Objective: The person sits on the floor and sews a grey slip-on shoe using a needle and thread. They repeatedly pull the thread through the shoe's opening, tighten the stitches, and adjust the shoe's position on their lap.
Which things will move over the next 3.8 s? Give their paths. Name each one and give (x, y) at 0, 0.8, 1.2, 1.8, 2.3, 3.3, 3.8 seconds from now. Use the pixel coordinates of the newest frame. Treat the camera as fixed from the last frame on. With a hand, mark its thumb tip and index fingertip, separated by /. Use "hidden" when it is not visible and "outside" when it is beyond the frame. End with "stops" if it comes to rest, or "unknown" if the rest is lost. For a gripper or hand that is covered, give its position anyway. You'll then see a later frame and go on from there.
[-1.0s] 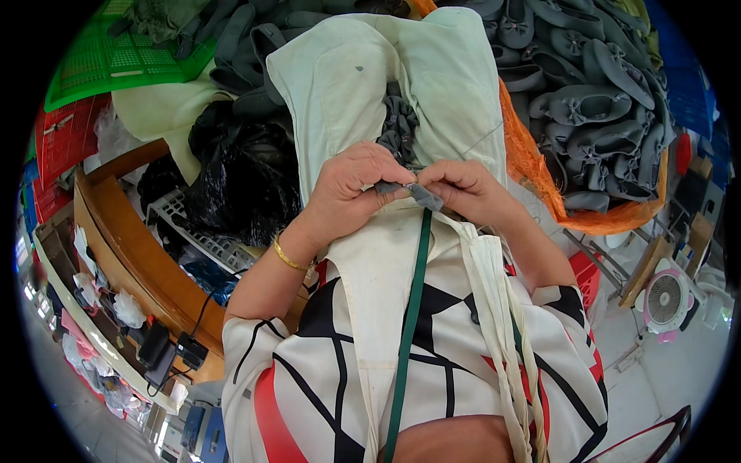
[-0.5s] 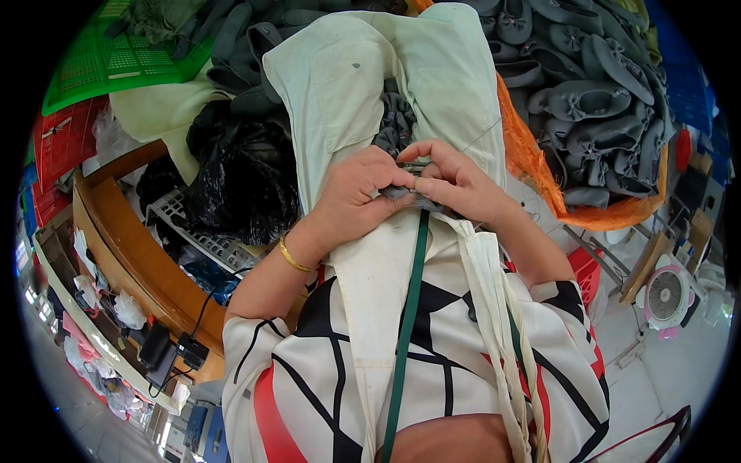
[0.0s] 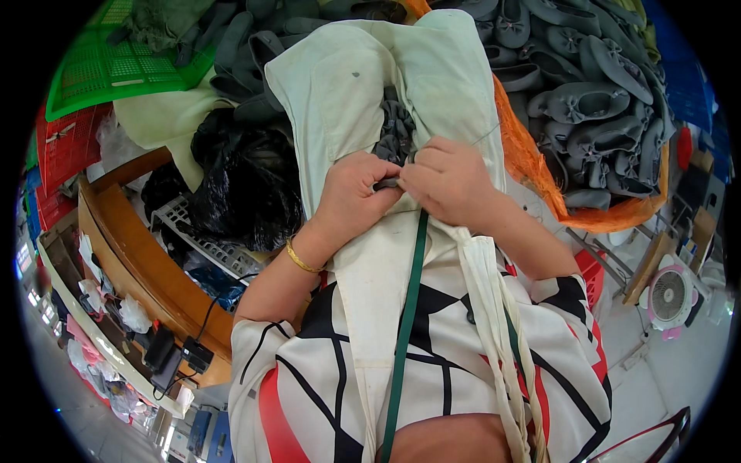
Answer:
grey fabric bow: (390, 183) (394, 142) (429, 89) (425, 86) (418, 81) (341, 157) (342, 159)
grey slip-on shoe: (265, 56) (265, 56) (265, 56) (265, 42) (272, 134) (348, 123) (350, 123)
sewing needle with thread: (402, 170) (616, 112) hidden hidden hidden (373, 143) (369, 141)
left hand: (399, 187)/(400, 176) (387, 148)/(383, 139) (328, 74)/(327, 70) (288, 67)/(280, 70) (250, 119)/(262, 128) (353, 132)/(348, 125) (352, 135)/(346, 129)
right hand: (411, 188)/(405, 183) (632, 117)/(633, 124) (439, 100)/(445, 95) (439, 93)/(441, 94) (435, 90)/(432, 98) (384, 151)/(380, 147) (387, 153)/(378, 151)

